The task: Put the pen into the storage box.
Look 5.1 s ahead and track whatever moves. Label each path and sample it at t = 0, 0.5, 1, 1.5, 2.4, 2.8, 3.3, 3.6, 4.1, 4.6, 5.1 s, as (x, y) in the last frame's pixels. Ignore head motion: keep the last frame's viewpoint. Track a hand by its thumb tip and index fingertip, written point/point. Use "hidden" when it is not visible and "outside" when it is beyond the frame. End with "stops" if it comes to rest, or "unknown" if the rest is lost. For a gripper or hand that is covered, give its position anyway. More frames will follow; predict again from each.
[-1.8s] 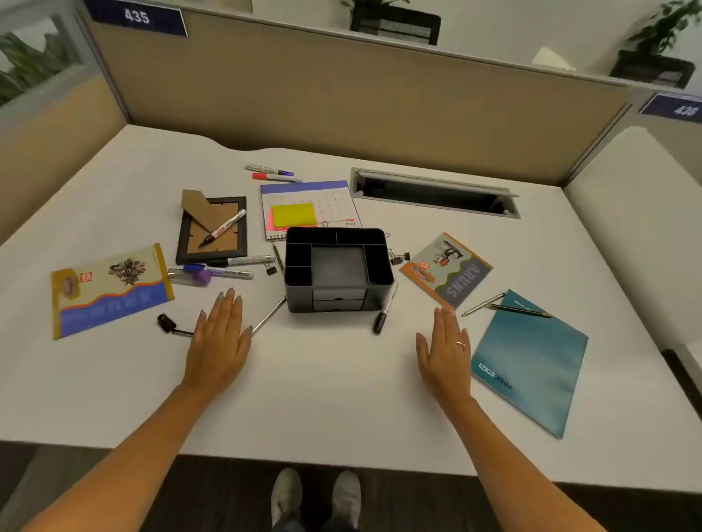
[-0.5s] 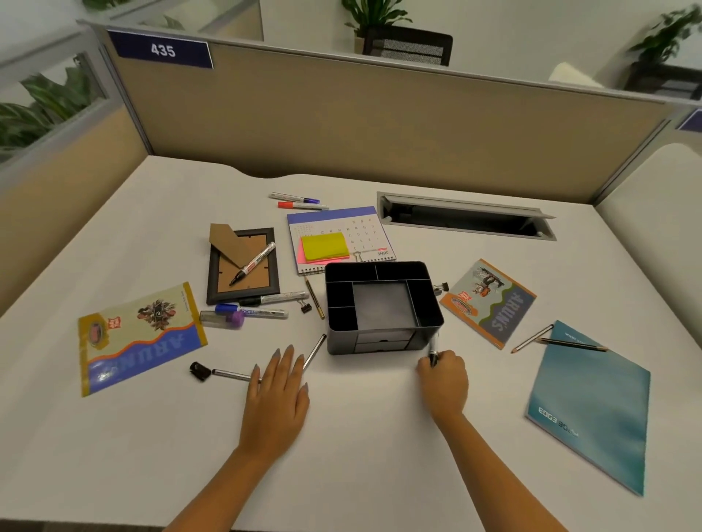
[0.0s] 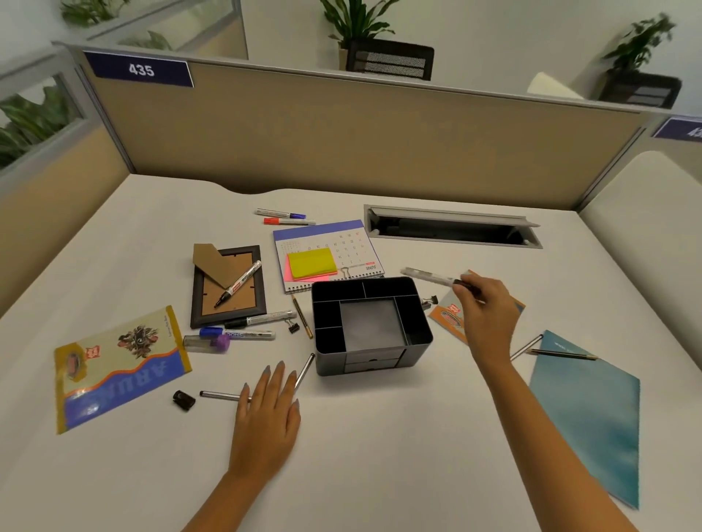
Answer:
white marker with black cap: (439, 280) (412, 284) (418, 286) stops
silver striped pencil: (304, 372) (304, 372) (304, 372) (296, 372) (342, 297) (338, 317) (339, 323) hidden hidden hidden hidden
silver striped pencil: (224, 396) (224, 396) (224, 396) (224, 396) (232, 398) (214, 385) (268, 344) (309, 313) (317, 347) (316, 324) (342, 323)
silver striped pencil: (233, 337) (233, 337) hidden hidden hidden hidden hidden hidden hidden hidden (274, 339)
left hand: (293, 402)/(290, 376) (293, 402)/(290, 375) (292, 401)/(284, 384) (277, 385)/(274, 399) (273, 414)/(270, 382) (259, 404)/(258, 401) (267, 353)/(274, 345) (320, 307)/(314, 272) (323, 307)/(327, 299) (309, 339)/(297, 322) (288, 340)/(283, 330)
right hand: (460, 285)/(463, 277) (419, 274)/(417, 266) (449, 303)/(455, 295) (407, 406)/(405, 396) (350, 289)/(352, 278) (339, 316)/(335, 311) (347, 317)/(343, 302) (318, 327)/(316, 295) (334, 312)/(329, 312) (342, 330)/(334, 318) (351, 325)/(347, 322)

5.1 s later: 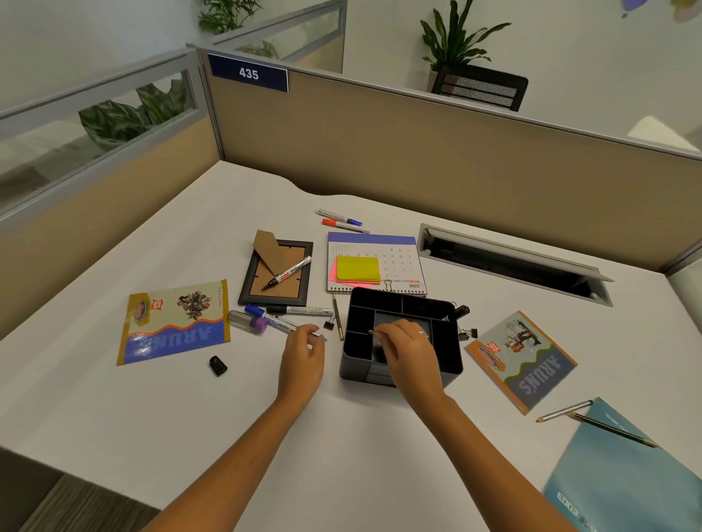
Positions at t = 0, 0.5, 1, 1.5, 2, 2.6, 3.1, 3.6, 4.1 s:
silver striped pencil: (307, 332) (318, 335) (330, 299) (361, 309) (370, 330) hidden hidden hidden hidden
dark and gold pencil: (338, 317) (338, 317) (338, 317) (338, 317) (338, 317) (338, 317) (335, 322) (348, 260) (366, 328)
left hand: (319, 335)/(317, 326) (311, 348)/(314, 334) (331, 302)/(333, 296) (363, 314)/(361, 301) (359, 336)/(366, 324) (337, 301)/(332, 301) (339, 292)/(332, 303) (350, 267)/(350, 257) (362, 329)/(365, 330)
right hand: (381, 336)/(378, 331) (379, 363)/(397, 340) (380, 369)/(398, 340) (382, 377)/(397, 340) (382, 384)/(397, 342) (388, 365)/(397, 340) (385, 374)/(397, 342) stops

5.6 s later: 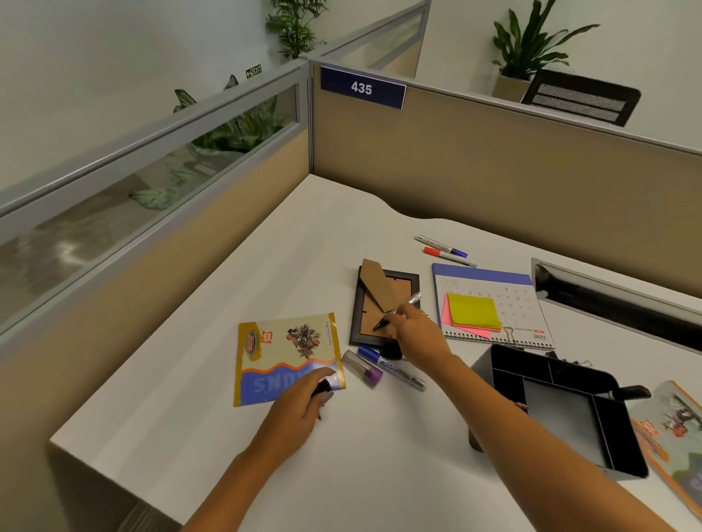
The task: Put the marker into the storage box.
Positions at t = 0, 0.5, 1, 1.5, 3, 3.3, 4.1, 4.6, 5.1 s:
black marker cap: (322, 386) (318, 339) (348, 309) (391, 335) (647, 345) (679, 363) (643, 380) (635, 381) (635, 381)
white marker with black tip and red label: (397, 312) (390, 314) (382, 344) (415, 359) (597, 364) (634, 371) (609, 385) stops
left hand: (325, 390)/(332, 374) (327, 340)/(325, 338) (344, 309)/(354, 304) (396, 335)/(403, 328) (517, 391)/(508, 355) (512, 411)/(493, 361) (506, 410)/(495, 362) (503, 411)/(492, 373) (362, 347)/(361, 335)
right hand: (393, 336)/(385, 316) (392, 342)/(390, 316) (380, 352)/(377, 336) (401, 359)/(401, 337) (618, 349)/(641, 327) (662, 365)/(670, 347) (626, 372)/(635, 367) (565, 382)/(563, 368) (548, 396)/(544, 375)

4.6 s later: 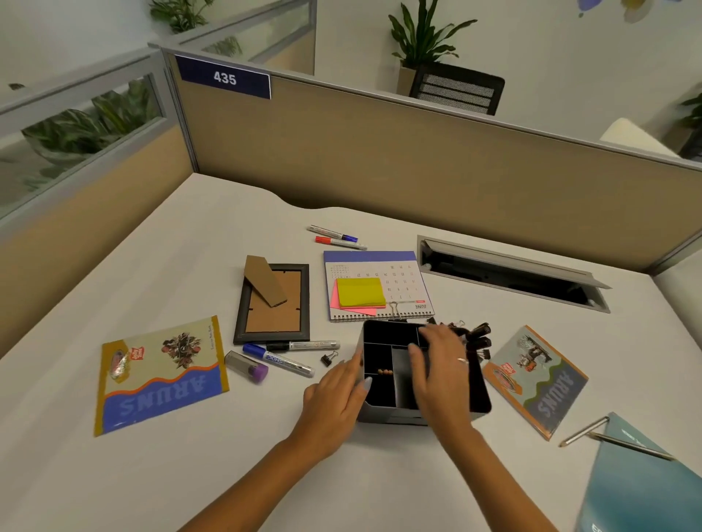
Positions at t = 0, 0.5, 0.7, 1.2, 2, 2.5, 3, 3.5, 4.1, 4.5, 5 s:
purple-capped glue stick: (246, 366) (246, 366) (250, 370) (277, 352) (400, 385) (378, 399) stops
marker with blue cap: (278, 360) (278, 360) (278, 360) (278, 360) (278, 360) (278, 360) (278, 360) (279, 361) (288, 364) (323, 361) (412, 331)
left hand: (368, 381)/(361, 347) (244, 346)/(244, 333) (257, 347)/(247, 338) (283, 362)/(279, 352) (380, 406)/(367, 360) (375, 415)/(364, 364) (374, 411)/(363, 364) (291, 405)/(290, 365) (262, 383)/(264, 368) (322, 348)/(318, 317) (310, 344)/(313, 333)
right hand: (416, 343)/(419, 331) (408, 359)/(412, 340) (408, 358)/(412, 340) (420, 354)/(417, 336) (404, 394)/(400, 363) (379, 398)/(380, 403) (393, 399)/(391, 393) (415, 383)/(423, 368) (413, 384)/(418, 371) (354, 382)/(355, 350) (410, 324)/(426, 290)

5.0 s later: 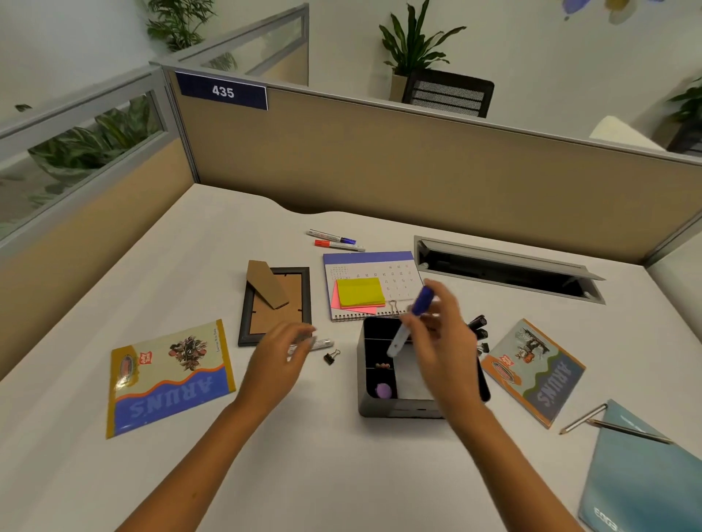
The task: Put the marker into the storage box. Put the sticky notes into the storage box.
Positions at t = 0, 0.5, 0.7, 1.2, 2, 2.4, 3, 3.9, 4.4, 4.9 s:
marker with blue cap: (409, 321) (465, 326) (457, 335) (467, 335) stops
gray marker with black cap: (311, 346) (299, 350) (300, 352) (303, 337) (419, 309) (457, 321) (454, 331) hidden hidden hidden
yellow sticky note pad: (360, 292) (360, 292) (360, 292) (360, 292) (360, 292) (360, 292) (360, 292) (360, 292) (361, 290) (385, 255)
left hand: (312, 340)/(315, 330) (277, 376)/(271, 360) (277, 375)/(270, 366) (286, 334)/(288, 327) (380, 340)/(374, 305) (387, 389)/(372, 346) (385, 391)/(371, 348) (330, 310)/(330, 291) (352, 302)/(339, 270) (353, 296)/(339, 269)
right hand: (407, 315)/(421, 283) (469, 317)/(477, 309) (469, 324)/(470, 327) (487, 325)/(486, 315) (422, 299)/(427, 268) (460, 312)/(467, 297) (468, 322)/(467, 320) (383, 294)/(383, 273) (374, 299)/(371, 274) (398, 259)/(397, 255)

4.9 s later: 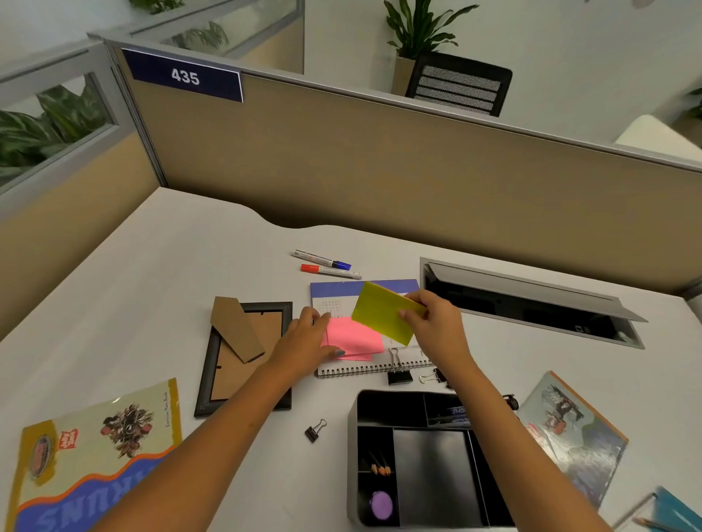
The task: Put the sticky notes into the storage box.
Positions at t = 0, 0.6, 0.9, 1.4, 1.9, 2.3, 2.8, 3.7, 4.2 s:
yellow sticky note pad: (387, 312) (423, 389) (395, 404) (385, 394) stops
pink sticky note: (354, 336) (354, 336) (354, 336) (354, 336) (357, 332) (393, 339) (408, 403) (380, 395) (377, 394)
pink sticky note: (355, 358) (355, 358) (355, 358) (355, 358) (355, 358) (355, 358) (355, 358) (346, 350) (369, 352)
left hand: (344, 347)/(329, 309) (348, 344)/(336, 313) (350, 348)/(340, 312) (350, 348)/(335, 311) (347, 320)/(338, 312) (372, 325)/(371, 318) (338, 338)/(331, 312) (322, 323)/(316, 329) (337, 321)/(330, 328)
right hand: (403, 308)/(402, 302) (441, 368)/(430, 364) (424, 400)/(396, 379) (410, 410)/(402, 391) (413, 387)/(410, 375) (408, 342)/(416, 322) (434, 402)/(421, 383) (401, 401)/(402, 396) (399, 390)/(400, 374)

